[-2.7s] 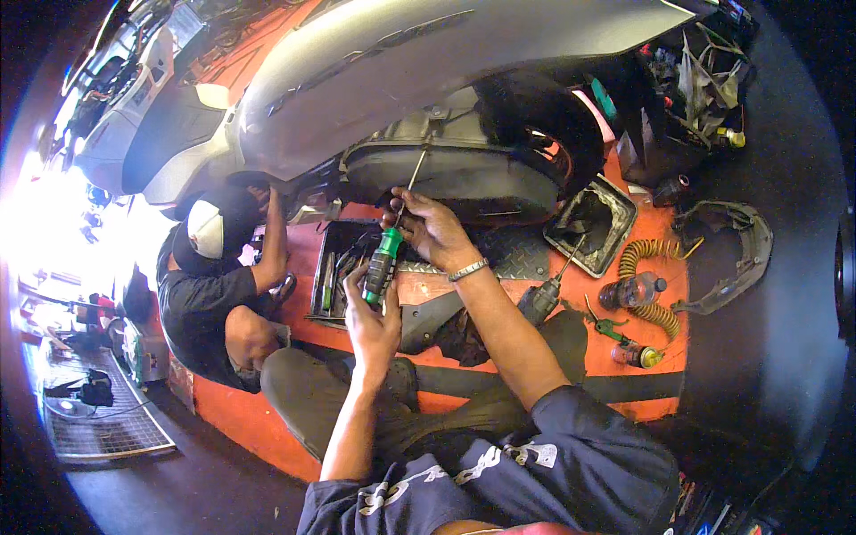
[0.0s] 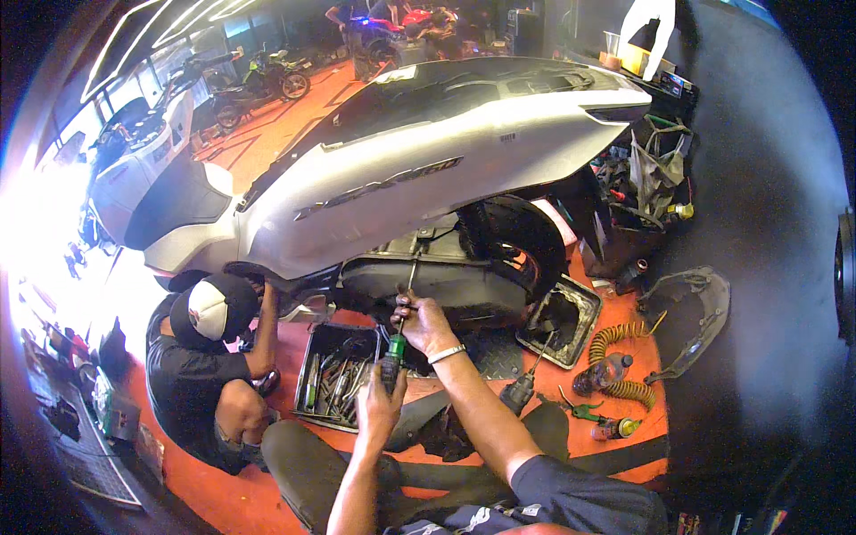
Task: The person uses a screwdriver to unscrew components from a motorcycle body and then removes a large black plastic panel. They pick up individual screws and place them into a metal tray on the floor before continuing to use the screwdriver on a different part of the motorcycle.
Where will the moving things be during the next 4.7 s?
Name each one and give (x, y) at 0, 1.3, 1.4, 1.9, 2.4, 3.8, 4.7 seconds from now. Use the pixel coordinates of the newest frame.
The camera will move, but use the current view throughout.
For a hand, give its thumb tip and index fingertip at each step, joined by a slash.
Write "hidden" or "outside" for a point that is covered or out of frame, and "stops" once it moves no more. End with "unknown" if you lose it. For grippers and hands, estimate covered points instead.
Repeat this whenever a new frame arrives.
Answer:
green and black screwdriver: (397, 338) (399, 333) (400, 334) (397, 332) (398, 329) (426, 407) (444, 440)
left hand: (402, 374)/(389, 365) (402, 369)/(379, 359) (396, 369)/(382, 358) (371, 360)/(400, 362) (380, 350)/(399, 358) (361, 389)/(357, 382) (349, 376)/(345, 361)
right hand: (408, 290)/(401, 286) (410, 283)/(402, 279) (412, 284)/(404, 279) (410, 284)/(406, 280) (409, 281)/(407, 275) (419, 416)/(431, 407) (444, 454)/(451, 443)

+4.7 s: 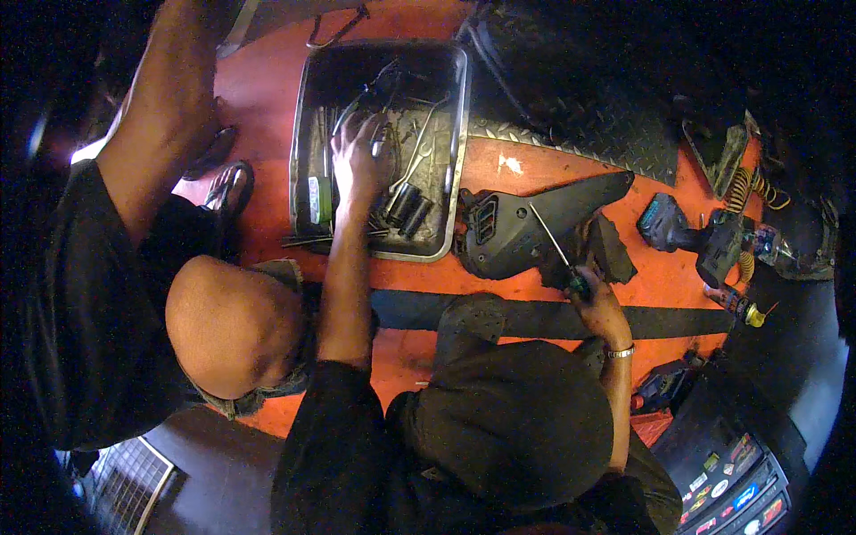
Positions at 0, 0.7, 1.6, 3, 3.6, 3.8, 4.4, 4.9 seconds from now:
green and black screwdriver: (568, 266) (570, 268) (565, 277) (559, 282) (557, 280) (560, 281) (509, 292) (513, 290)
small metal screw: hidden hidden hidden hidden hidden hidden (456, 211) (474, 202)
left hand: (389, 145)/(380, 116) (405, 193)/(371, 161) (354, 176)/(354, 154) (403, 212)/(380, 197) (389, 212)/(389, 203) (385, 207)/(397, 196) (451, 208)/(464, 206) (461, 207)/(473, 198)
right hand: (570, 293)/(577, 272) (570, 296)/(575, 273) (568, 302)/(574, 278) (561, 305)/(567, 284) (560, 308)/(568, 283) (560, 307)/(568, 282) (509, 318)/(513, 293) (513, 316)/(515, 295)

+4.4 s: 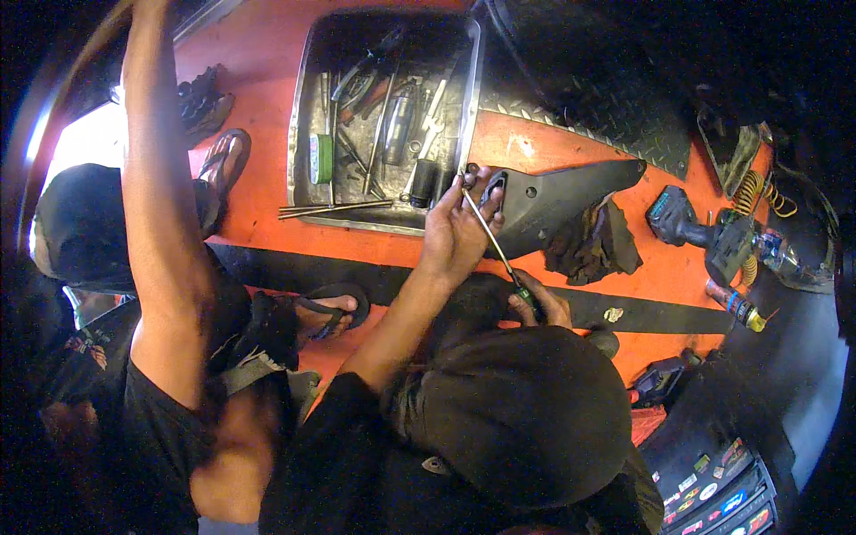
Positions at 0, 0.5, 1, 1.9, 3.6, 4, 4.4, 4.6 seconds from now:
green and black screwdriver: (512, 274) (517, 273) (553, 263) (735, 229) (743, 236) (753, 245) (756, 249) (743, 216)
small metal screw: (463, 186) (482, 177) (535, 151) hidden hidden hidden hidden hidden
left hand: (458, 182)/(471, 180) (468, 182)/(481, 173) (529, 144)/(539, 153) (753, 115)/(763, 126) (770, 185)/(760, 192) (772, 184)/(767, 188) (779, 193)/(765, 190) (761, 181)/(752, 189)
right hand: (511, 302)/(517, 276) (516, 300)/(518, 279) (543, 292)/(561, 268) (708, 267)/(713, 252) (744, 302)/(728, 279) (754, 308)/(744, 283) (751, 309)/(741, 282) (740, 264)/(748, 261)

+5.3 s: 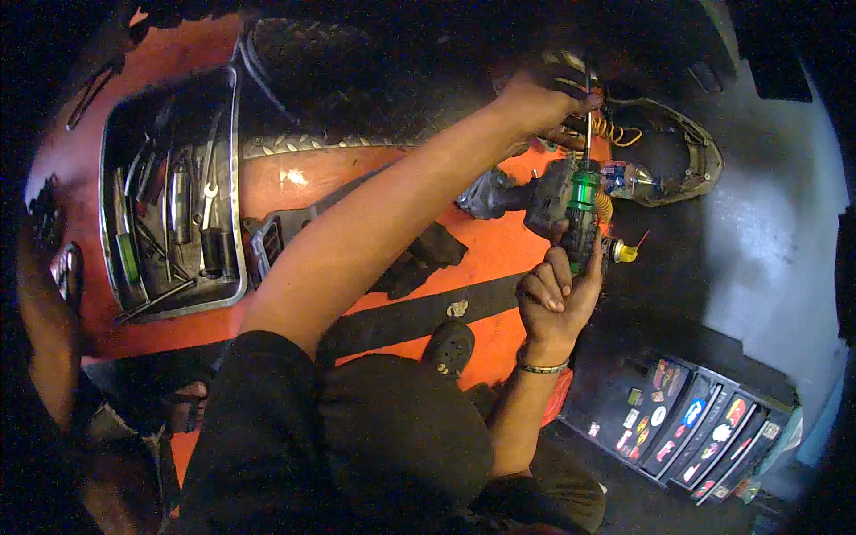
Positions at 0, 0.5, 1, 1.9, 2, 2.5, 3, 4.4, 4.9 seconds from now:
green and black screwdriver: (586, 177) (596, 181) (602, 176) (596, 169) (601, 170) (607, 175) (595, 172) (592, 166) (586, 193)
left hand: (598, 104)/(589, 97) (609, 108)/(604, 97) (612, 108)/(607, 107) (605, 84)/(597, 86) (610, 87)/(601, 87) (600, 95)/(587, 93) (157, 261)/(149, 248) (148, 254)/(144, 239) (140, 263)/(140, 245)
right hand: (604, 239)/(571, 220) (607, 242)/(575, 229) (611, 236)/(579, 220) (588, 214)/(600, 201) (592, 216)/(602, 204) (610, 221)/(581, 203) (614, 234)/(578, 213) (599, 198)/(580, 193) (594, 223)/(572, 220)

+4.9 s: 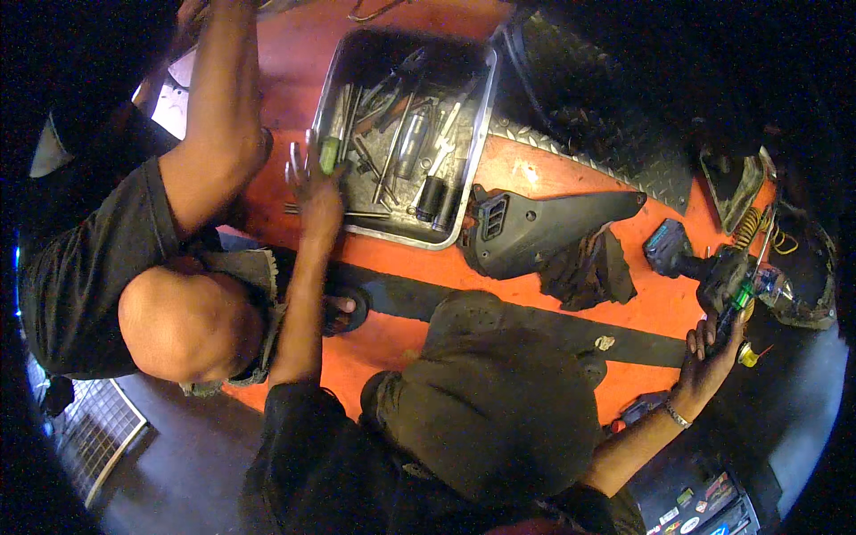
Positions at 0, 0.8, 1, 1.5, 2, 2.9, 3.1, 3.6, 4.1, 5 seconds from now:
green and black screwdriver: (746, 288) (712, 281) (682, 262) (549, 274) (578, 282) (730, 281) (743, 266) (757, 276) (775, 276) (774, 271)
small metal screw: hidden hidden hidden (488, 154) (543, 150) hidden hidden hidden hidden hidden
left hand: (338, 177)/(344, 162) (357, 163)/(352, 138) (336, 172)/(338, 161) (484, 151)/(487, 143) (537, 150)/(541, 147) (765, 161)/(773, 177) (768, 143)/(779, 150) (775, 172)/(773, 170) (791, 157)/(781, 178) (791, 212)/(795, 216)
right hand: (743, 315)/(729, 306) (708, 310)/(693, 299) (674, 291)/(662, 285) (558, 302)/(558, 293) (586, 310)/(577, 316) (722, 319)/(719, 295) (740, 305)/(722, 290) (762, 317)/(735, 298) (751, 348)/(761, 341) (769, 357)/(753, 310)

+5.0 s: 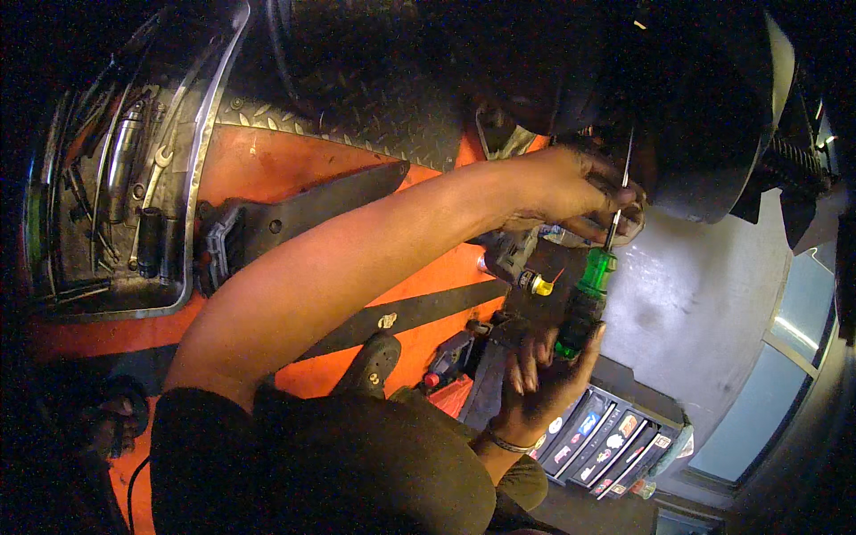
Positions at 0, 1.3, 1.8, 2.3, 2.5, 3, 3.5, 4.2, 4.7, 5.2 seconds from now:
green and black screwdriver: (603, 259) (604, 259) (606, 254) (609, 256) (616, 258) (606, 248) (619, 257) (629, 255) (615, 259) (603, 244)
left hand: (634, 213)/(630, 207) (644, 199)/(623, 185) (645, 179)/(627, 164) (646, 165)/(630, 151) (648, 153)/(638, 147) (638, 143)/(631, 136) (636, 141)/(628, 132) (621, 143)/(600, 123) (592, 174)/(578, 139) (131, 207)/(137, 185)
right hand: (608, 335)/(575, 289) (587, 327)/(564, 296) (609, 333)/(577, 296) (604, 345)/(597, 321) (607, 330)/(590, 303) (601, 324)/(572, 292) (602, 329)/(602, 316) (609, 313)/(610, 302) (619, 313)/(584, 302) (586, 285)/(595, 260)

